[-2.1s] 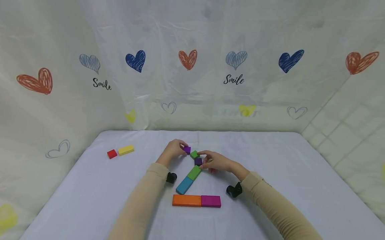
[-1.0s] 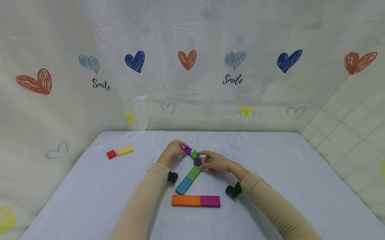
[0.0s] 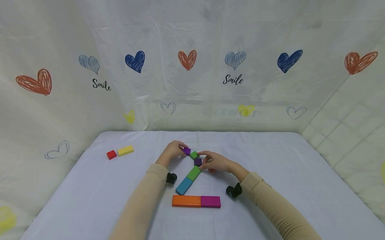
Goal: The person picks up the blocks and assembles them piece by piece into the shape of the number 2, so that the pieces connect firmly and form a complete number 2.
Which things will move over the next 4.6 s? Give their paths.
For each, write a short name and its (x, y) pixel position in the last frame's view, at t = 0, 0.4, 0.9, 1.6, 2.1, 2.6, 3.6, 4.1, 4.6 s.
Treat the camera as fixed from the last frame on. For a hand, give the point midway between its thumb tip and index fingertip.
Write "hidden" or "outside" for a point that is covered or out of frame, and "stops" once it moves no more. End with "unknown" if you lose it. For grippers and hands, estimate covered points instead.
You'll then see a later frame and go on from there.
left hand: (192, 152) (192, 152) (192, 152) (192, 153) (192, 152) (189, 151) (166, 144) (143, 146) (126, 146)

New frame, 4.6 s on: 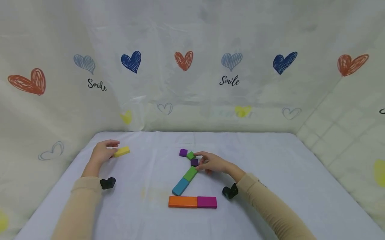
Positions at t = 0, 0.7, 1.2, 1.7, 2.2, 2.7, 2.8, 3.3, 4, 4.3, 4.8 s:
yellow rectangular block: (122, 151) (123, 151) (124, 151) (126, 151) (130, 149) (141, 147) (142, 148) (148, 147) (156, 148) (159, 149) (165, 150)
left hand: (122, 147) (124, 151) (125, 152) (129, 152) (133, 150) (144, 148) (146, 148) (152, 147) (161, 149) (163, 150) (169, 151)

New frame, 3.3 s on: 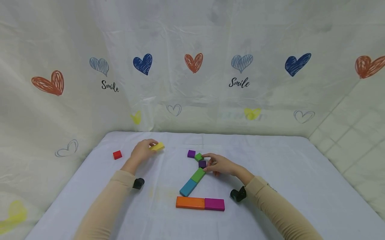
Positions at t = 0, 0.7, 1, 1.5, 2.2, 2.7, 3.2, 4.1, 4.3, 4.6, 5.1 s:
yellow rectangular block: (157, 147) (165, 149) (167, 150) (173, 151) (177, 153) (179, 153) stops
left hand: (161, 148) (169, 150) (172, 151) (177, 152) (181, 154) (183, 154) stops

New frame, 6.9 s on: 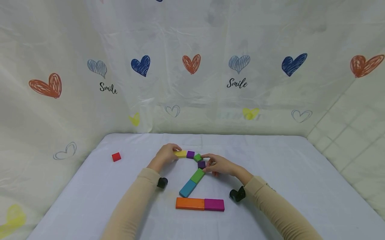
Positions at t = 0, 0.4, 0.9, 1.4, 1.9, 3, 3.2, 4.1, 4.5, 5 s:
red cube: (116, 157) (116, 157) (116, 157) (116, 157) (116, 157) (116, 156) (116, 156) (120, 154) (124, 151) (134, 148)
left hand: (184, 155) (180, 152) (171, 145) (152, 141) (131, 142) (119, 156) (119, 157) (123, 155) (128, 152) (138, 149)

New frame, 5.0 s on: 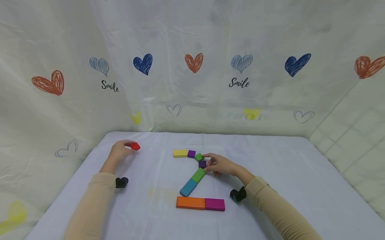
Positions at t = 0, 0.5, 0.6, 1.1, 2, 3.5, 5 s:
red cube: (135, 147) (144, 146) (146, 146) (153, 147) (164, 149) (168, 153) (169, 155)
left hand: (139, 147) (147, 146) (149, 146) (157, 147) (168, 149) (172, 154) (174, 156)

